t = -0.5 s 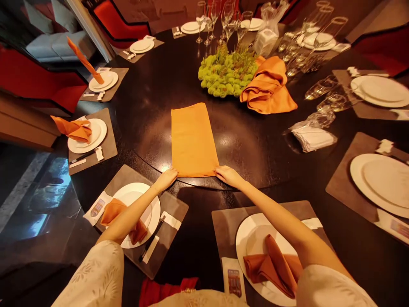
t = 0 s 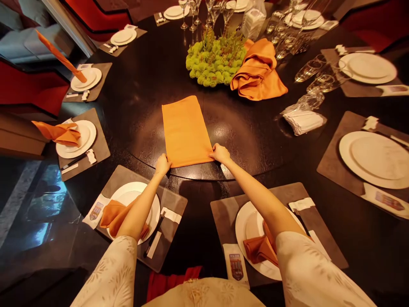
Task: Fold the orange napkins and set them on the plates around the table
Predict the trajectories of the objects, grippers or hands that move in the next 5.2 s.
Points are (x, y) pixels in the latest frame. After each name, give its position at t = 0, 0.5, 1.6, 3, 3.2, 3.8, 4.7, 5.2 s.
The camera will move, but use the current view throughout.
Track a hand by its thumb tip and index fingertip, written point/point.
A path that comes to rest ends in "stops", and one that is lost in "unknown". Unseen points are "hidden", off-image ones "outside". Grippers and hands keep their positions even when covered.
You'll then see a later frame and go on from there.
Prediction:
orange cloth napkin: (186, 131) (186, 132) (187, 143) (189, 152) stops
left hand: (171, 162)/(168, 159) (174, 162)/(172, 160) (171, 177)/(175, 170) (168, 166)/(167, 167) (171, 176)/(175, 170) (168, 169)/(167, 166) (172, 168)/(170, 164) (171, 162)/(170, 153)
right hand: (210, 156)/(213, 151) (209, 155)/(211, 153) (203, 182)/(203, 171) (212, 168)/(212, 170) (207, 175)/(204, 170) (212, 169)/(213, 167) (209, 165)/(210, 163) (210, 161)/(213, 163)

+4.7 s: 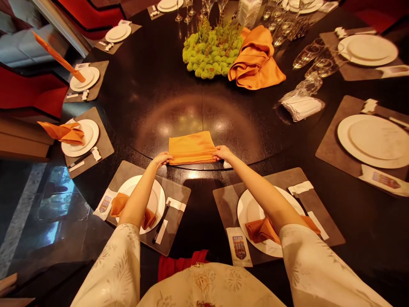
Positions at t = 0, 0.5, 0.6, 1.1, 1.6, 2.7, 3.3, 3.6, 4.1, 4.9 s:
orange cloth napkin: (192, 148) (191, 145) (192, 144) (191, 144) (188, 143) (193, 156) (193, 155) (188, 155) (188, 154) (211, 182)
left hand: (175, 160)/(173, 157) (174, 154)/(172, 146) (184, 157)/(187, 146) (184, 151)/(187, 142) (182, 140)/(185, 136) (188, 154)/(188, 152) (191, 161)/(188, 156) (180, 150)/(180, 146) (183, 166)/(188, 161) (211, 185)/(203, 160)
right hand: (211, 155)/(212, 153) (211, 152)/(214, 153) (211, 152)/(212, 153) (202, 151)/(202, 151) (189, 153)/(188, 152) (205, 163)/(201, 165) (202, 160)/(202, 159) (194, 155)/(194, 154) (194, 148)/(199, 149) (210, 181)/(207, 165)

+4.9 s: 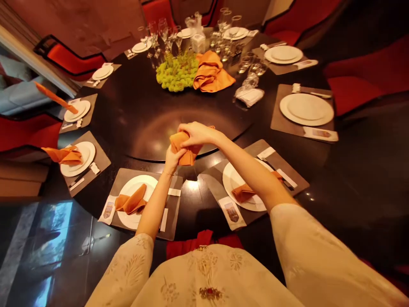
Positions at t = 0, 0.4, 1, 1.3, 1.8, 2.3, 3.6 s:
orange cloth napkin: (187, 147) (291, 150) (390, 131) (353, 101) (332, 100) (339, 101) (334, 103)
left hand: (187, 149)/(181, 139) (286, 156)/(280, 148) (354, 144)/(334, 130) (322, 110)/(328, 96) (327, 101)/(324, 102) (332, 100)/(328, 99) (301, 107)/(291, 104)
right hand: (185, 145)/(182, 137) (287, 168)/(288, 161) outside/(401, 129) (364, 103)/(355, 100) (333, 101)/(331, 100) (363, 91)/(355, 87) (353, 88)/(346, 86)

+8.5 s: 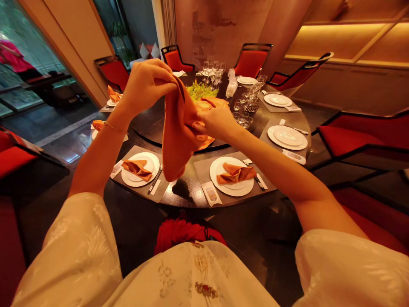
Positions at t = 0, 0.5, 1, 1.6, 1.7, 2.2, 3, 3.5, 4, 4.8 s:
orange cloth napkin: (180, 130) (176, 140) (184, 113) (155, 90) (158, 94) (162, 92) (165, 122) (167, 126) (165, 122) (164, 120)
left hand: (178, 87)/(177, 83) (169, 106)/(165, 102) (136, 86)/(134, 79) (130, 60)/(131, 58) (135, 69)/(135, 67) (148, 98)/(149, 98) (156, 121)/(155, 122) (155, 115)/(155, 114) (174, 129)/(176, 124) (156, 137)/(155, 135)
right hand: (192, 126)/(194, 119) (193, 142)/(194, 136) (218, 71)/(220, 70) (172, 53)/(173, 54) (172, 62)/(172, 62) (177, 90)/(175, 91) (178, 136)/(178, 136) (180, 135)/(178, 135) (179, 134)/(178, 135) (178, 132)/(178, 130)

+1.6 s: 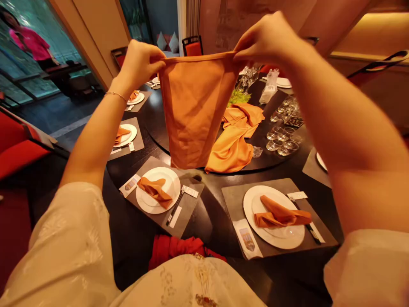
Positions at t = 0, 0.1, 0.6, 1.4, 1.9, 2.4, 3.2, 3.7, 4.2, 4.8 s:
orange cloth napkin: (194, 109) (192, 109) (192, 102) (186, 133) (187, 137) (186, 132) (185, 130) (185, 128) (186, 134) (185, 134)
left hand: (164, 65)/(165, 61) (164, 75)/(166, 71) (173, 108)/(174, 109) (175, 131)/(174, 131) (173, 121)/(173, 120) (197, 143)/(199, 136) (175, 150)/(173, 148) (175, 143)/(174, 142) (177, 153)/(179, 152) (173, 148)/(172, 149)
right hand: (235, 57)/(233, 58) (221, 67)/(220, 66) (212, 102)/(209, 101) (201, 153)/(201, 152) (204, 152)/(201, 151) (202, 150)/(201, 151) (200, 146)/(201, 143) (200, 138)/(200, 141) (199, 149)/(198, 150) (197, 147)/(197, 147)

